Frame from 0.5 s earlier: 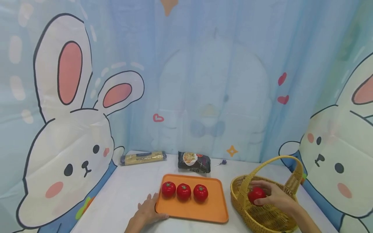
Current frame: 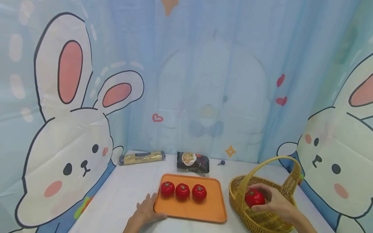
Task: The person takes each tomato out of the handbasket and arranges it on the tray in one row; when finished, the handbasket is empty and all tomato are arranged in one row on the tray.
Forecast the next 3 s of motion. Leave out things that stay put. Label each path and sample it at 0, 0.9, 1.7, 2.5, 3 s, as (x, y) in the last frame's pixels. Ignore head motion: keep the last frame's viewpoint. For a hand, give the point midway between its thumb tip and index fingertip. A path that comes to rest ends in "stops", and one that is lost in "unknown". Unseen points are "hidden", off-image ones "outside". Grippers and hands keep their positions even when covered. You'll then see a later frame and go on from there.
red tomato: (255, 199) (251, 208) (218, 198) (216, 195) (215, 193)
right hand: (259, 193) (255, 201) (224, 194) (224, 191) (224, 189)

